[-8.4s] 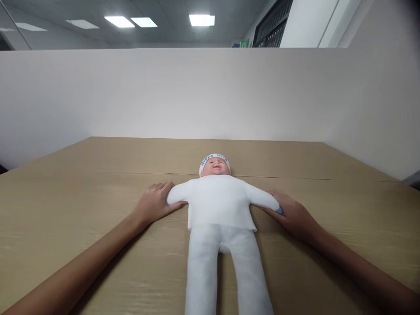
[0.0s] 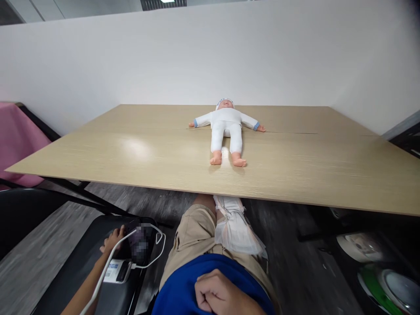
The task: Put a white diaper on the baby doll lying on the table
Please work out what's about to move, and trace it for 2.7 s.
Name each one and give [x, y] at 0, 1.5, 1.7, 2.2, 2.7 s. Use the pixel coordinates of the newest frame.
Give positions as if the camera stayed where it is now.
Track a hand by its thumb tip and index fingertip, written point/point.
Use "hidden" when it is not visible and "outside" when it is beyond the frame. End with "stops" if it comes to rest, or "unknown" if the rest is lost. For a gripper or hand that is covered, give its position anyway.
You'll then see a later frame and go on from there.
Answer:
white diaper: [235, 229] [246, 224] [239, 213] [231, 199] [232, 209]

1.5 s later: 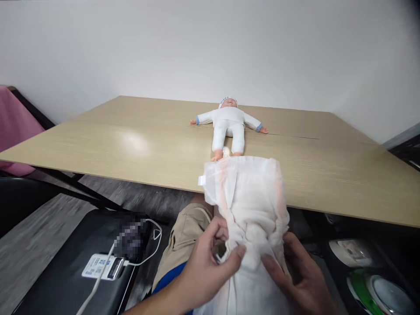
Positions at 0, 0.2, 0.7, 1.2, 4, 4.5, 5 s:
white diaper: [248, 229] [239, 216] [231, 200] [232, 211] [226, 145] stops
left hand: [245, 247]/[236, 243] [234, 216]/[230, 214] [230, 214]/[223, 209] [228, 221]/[222, 208] [213, 147]/[223, 141] [201, 149]/[218, 150] [218, 160]/[220, 146]

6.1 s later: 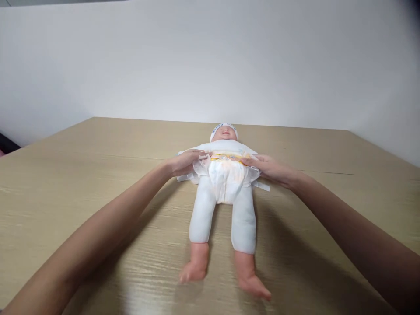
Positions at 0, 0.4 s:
left hand: [214, 155]/[212, 160] [238, 153]/[234, 151]
right hand: [238, 158]/[236, 165] [263, 182]/[270, 184]

